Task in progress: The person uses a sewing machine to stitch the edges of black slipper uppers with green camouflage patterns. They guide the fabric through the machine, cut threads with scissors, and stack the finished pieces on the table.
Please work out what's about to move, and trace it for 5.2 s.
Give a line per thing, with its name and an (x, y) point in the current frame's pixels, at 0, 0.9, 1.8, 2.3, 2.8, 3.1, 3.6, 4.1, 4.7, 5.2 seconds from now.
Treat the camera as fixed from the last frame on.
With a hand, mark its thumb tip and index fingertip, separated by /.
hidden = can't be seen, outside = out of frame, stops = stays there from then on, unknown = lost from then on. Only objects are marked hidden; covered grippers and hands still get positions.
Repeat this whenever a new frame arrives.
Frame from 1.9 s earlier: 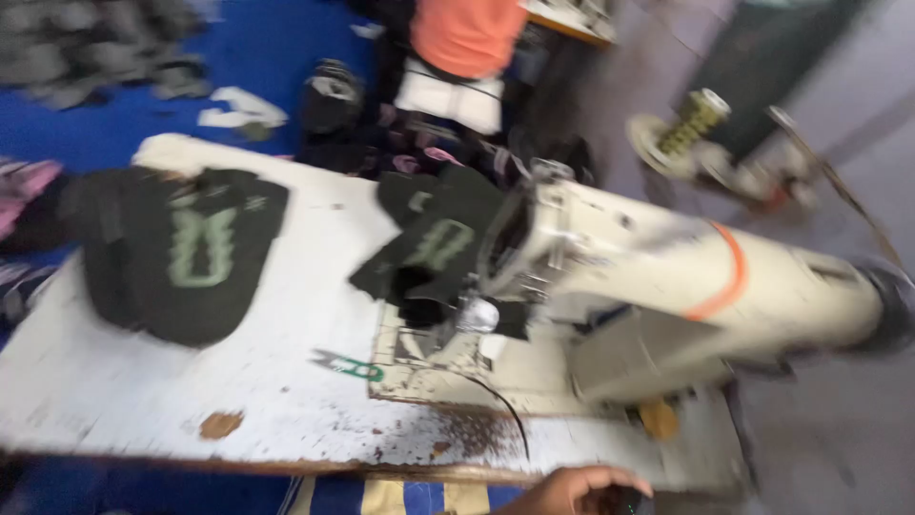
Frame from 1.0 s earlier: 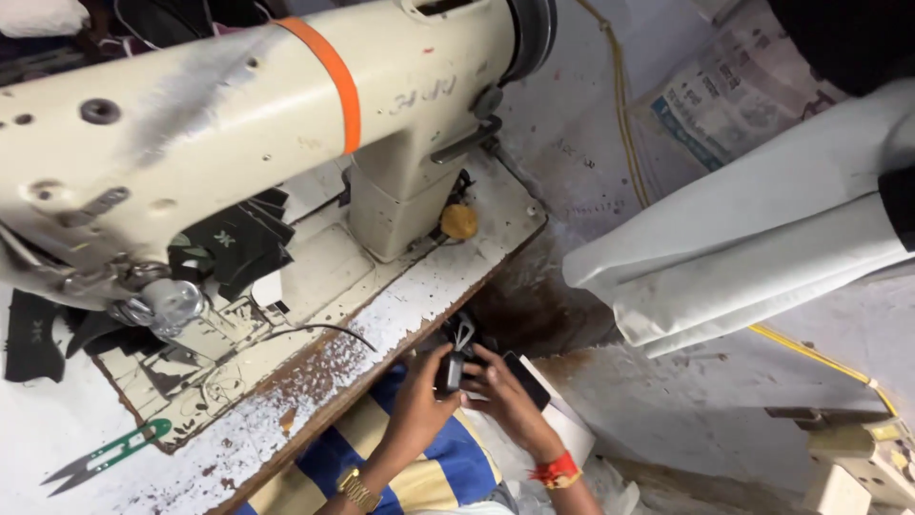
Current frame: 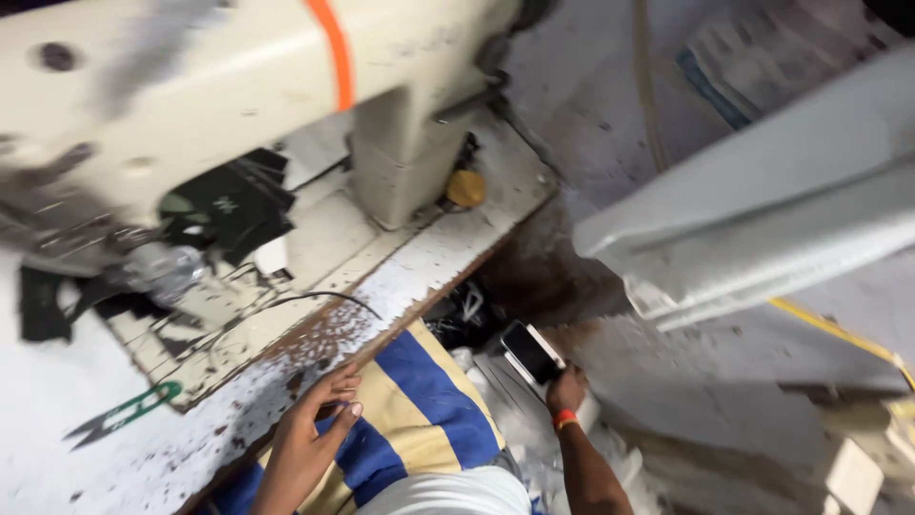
black smartphone: (529, 352) hidden outside stops
black slipper upper with green pattern: (54, 298) (54, 298) (54, 298) (54, 298) (54, 298) (54, 298) (54, 298) (82, 179) outside outside
black slipper upper with green pattern: hidden outside outside (74, 508) (52, 480) (40, 473) (48, 441) (71, 434) (32, 439) outside
left hand: (358, 407)/(352, 364) outside (180, 498)/(128, 463) (110, 391)/(34, 336) (78, 357)/(28, 303) (79, 363)/(32, 295) (78, 327)/(48, 269) (84, 318)/(73, 270) (69, 368)/(29, 268) (20, 387)/(20, 288)
right hand: (557, 377)/(565, 362) (293, 399)/(260, 388) (100, 359)/(100, 366) (173, 374)/(186, 387) (135, 349)/(137, 373) (129, 341)/(158, 365) (128, 301)/(133, 331) (188, 181)/(173, 161) (162, 347)/(160, 348) (164, 435)/(143, 426)

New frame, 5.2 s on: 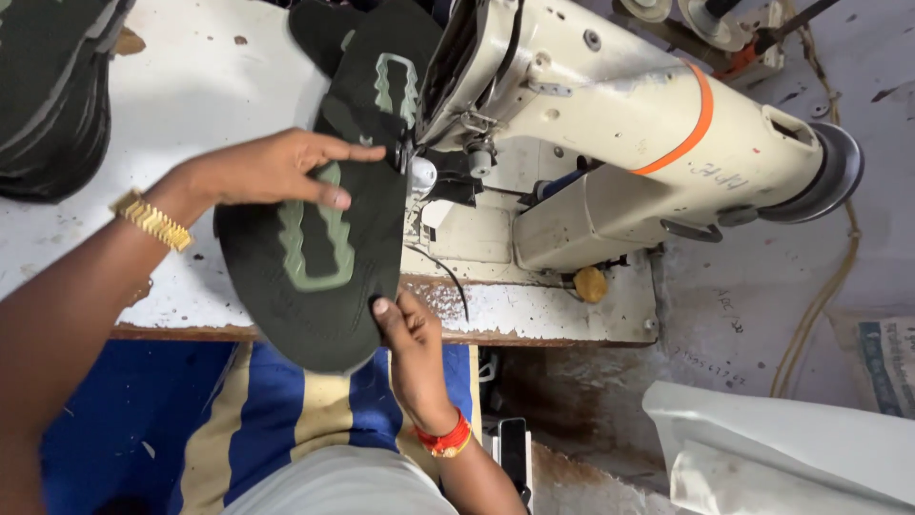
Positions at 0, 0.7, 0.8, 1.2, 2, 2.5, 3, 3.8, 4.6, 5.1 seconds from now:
black slipper upper with green pattern: (317, 240) (318, 143) (313, 127) (287, 116) (242, 182) (270, 224) (293, 192) (315, 100) (325, 66) (342, 105)
left hand: (347, 211)/(381, 155) (347, 114)/(366, 62) (340, 99)/(358, 48) (303, 82)/(307, 27) (226, 183)/(221, 106) (297, 259)/(274, 194) (345, 253)/(309, 159) (362, 148)/(320, 63) (364, 105)/(315, 16) (337, 132)/(321, 94)
right hand: (380, 304)/(363, 288) (382, 222)/(365, 215) (380, 214)/(363, 209) (378, 196)/(365, 202) (374, 195)/(365, 206) (379, 216)/(368, 211) (378, 252)/(365, 255) (640, 250)/(687, 219) (640, 263)/(683, 231) (392, 299)/(392, 262)

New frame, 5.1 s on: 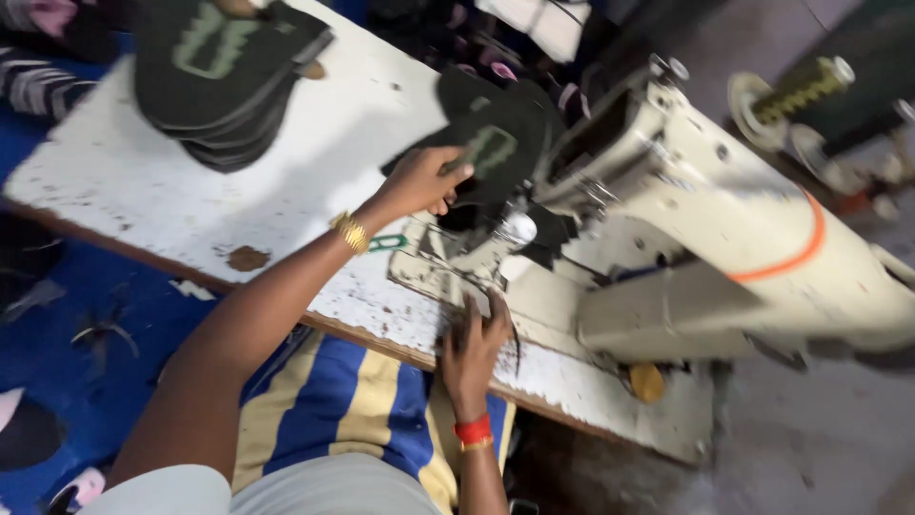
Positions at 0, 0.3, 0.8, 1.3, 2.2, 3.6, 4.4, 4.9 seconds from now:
black slipper upper with green pattern: (483, 154) (479, 154) (479, 154) (479, 154) (479, 154) (489, 144) (522, 145) (522, 145)
black slipper upper with green pattern: (212, 46) (212, 46) (194, 53) (325, 203) (426, 314) (437, 266) (433, 255) (425, 242)
left hand: (462, 173)/(456, 140) (184, 73)/(118, 49) (160, 74)/(109, 53) (299, 257)/(301, 213) (464, 290)/(484, 234) (491, 229)/(504, 202) (453, 242)/(490, 181) (445, 230)/(488, 194)
right hand: (461, 329)/(474, 295) (463, 331)/(475, 301) (457, 328)/(467, 304) (406, 280)/(391, 258) (477, 292)/(466, 312) (542, 217)/(540, 214) (507, 276)/(498, 273) (440, 331)/(426, 342)

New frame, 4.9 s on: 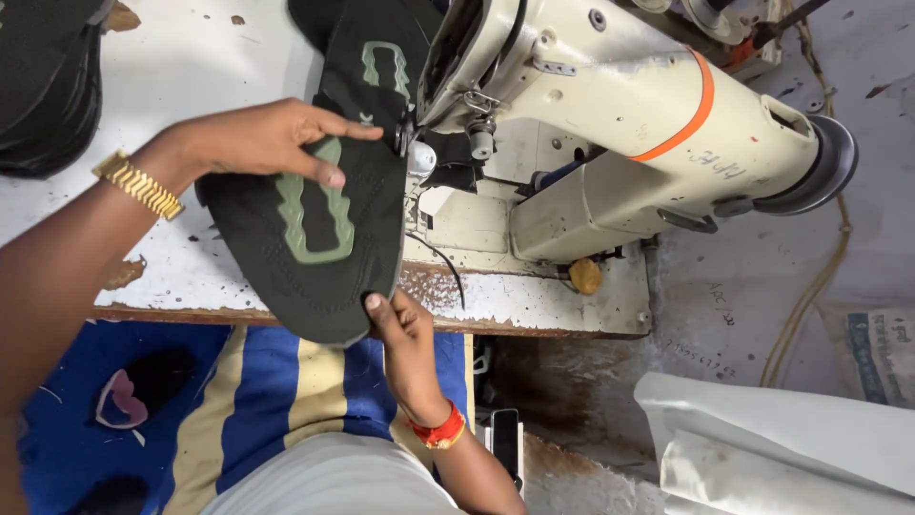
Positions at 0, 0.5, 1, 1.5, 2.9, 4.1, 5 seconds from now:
black slipper upper with green pattern: (315, 212) (319, 154) (313, 166) (320, 202) (333, 247) (333, 239) (334, 239)
sewing machine handwheel: (823, 166) (823, 166) (823, 166) (820, 166) (842, 178) stops
left hand: (342, 189)/(379, 135) (346, 134)/(372, 90) (336, 140)/(364, 93) (323, 167)/(343, 112) (331, 215)/(311, 129) (337, 177)/(329, 129) (347, 191)/(337, 132)
right hand: (373, 298)/(363, 313) (378, 241)/(360, 240) (418, 255)/(402, 248) (865, 133)/(841, 145) (394, 212)/(369, 220) (400, 204)/(382, 206) (393, 205)/(375, 195)

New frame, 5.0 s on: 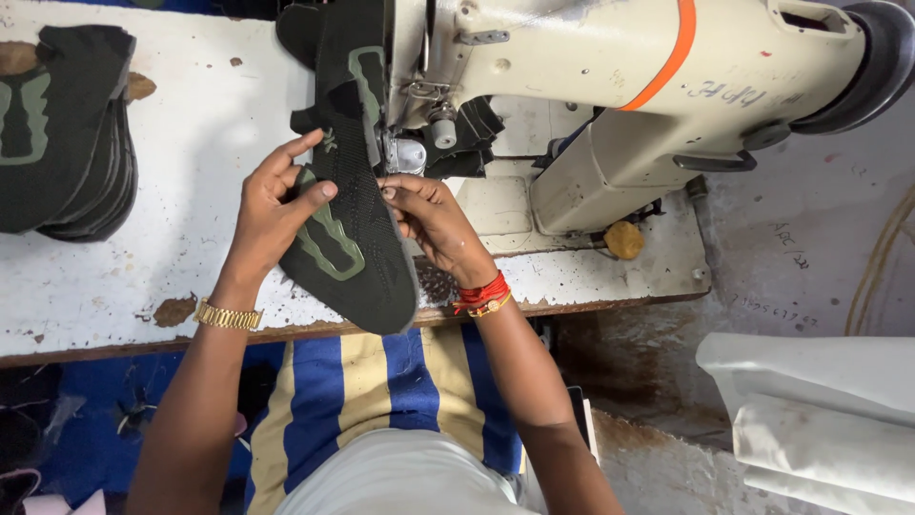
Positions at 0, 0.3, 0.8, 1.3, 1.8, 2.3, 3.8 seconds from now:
black slipper upper with green pattern: (337, 237) (337, 241) (340, 236) (349, 229) (343, 245) (332, 225) (287, 90)
left hand: (337, 188)/(320, 132) (339, 191)/(324, 136) (331, 194)/(308, 136) (336, 201)/(309, 129) (340, 196)/(326, 136) (347, 169)/(344, 114) (300, 46)/(286, 9)
right hand: (391, 195)/(372, 188) (395, 210)/(371, 188) (379, 180)/(372, 187) (383, 178)/(369, 187) (393, 203)/(382, 184) (397, 189)/(394, 180) (376, 175)/(367, 187)

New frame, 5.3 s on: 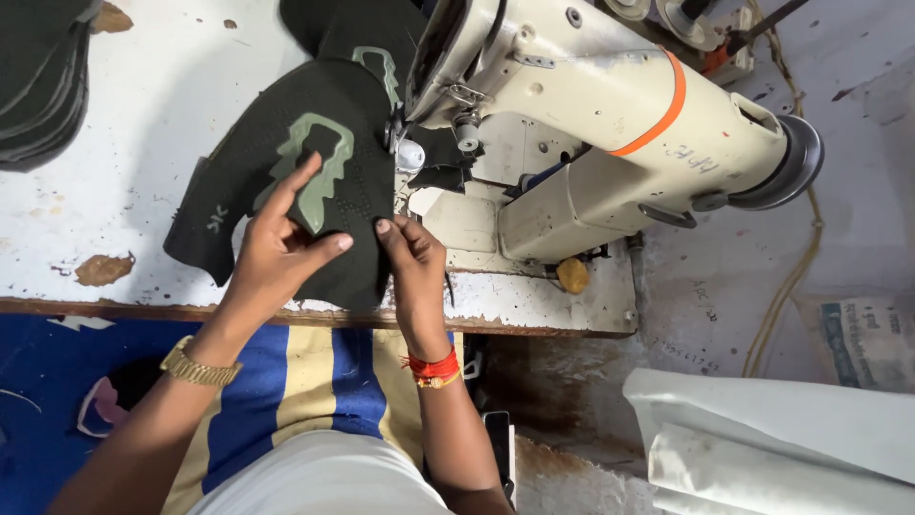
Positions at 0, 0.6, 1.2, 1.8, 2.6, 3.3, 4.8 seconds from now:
black slipper upper with green pattern: (305, 175) (327, 109) (337, 48) (368, 44) (364, 91) stops
black slipper upper with green pattern: (23, 50) (23, 50) (23, 50) (23, 50) outside hidden (347, 272)
green thread snips: (282, 235) (282, 235) (282, 235) (282, 235) (282, 235) (460, 258) (493, 251)
left hand: (347, 241)/(316, 151) (362, 163)/(331, 81) (368, 92)/(339, 13) (395, 98)/(372, 16) (32, 144)/outside unknown
right hand: (380, 222)/(370, 224) (398, 194)/(389, 193) (632, 243)/(663, 211) (562, 237)/(581, 210) (324, 294)/(300, 255) (435, 310)/(433, 274) (391, 225)/(381, 242)

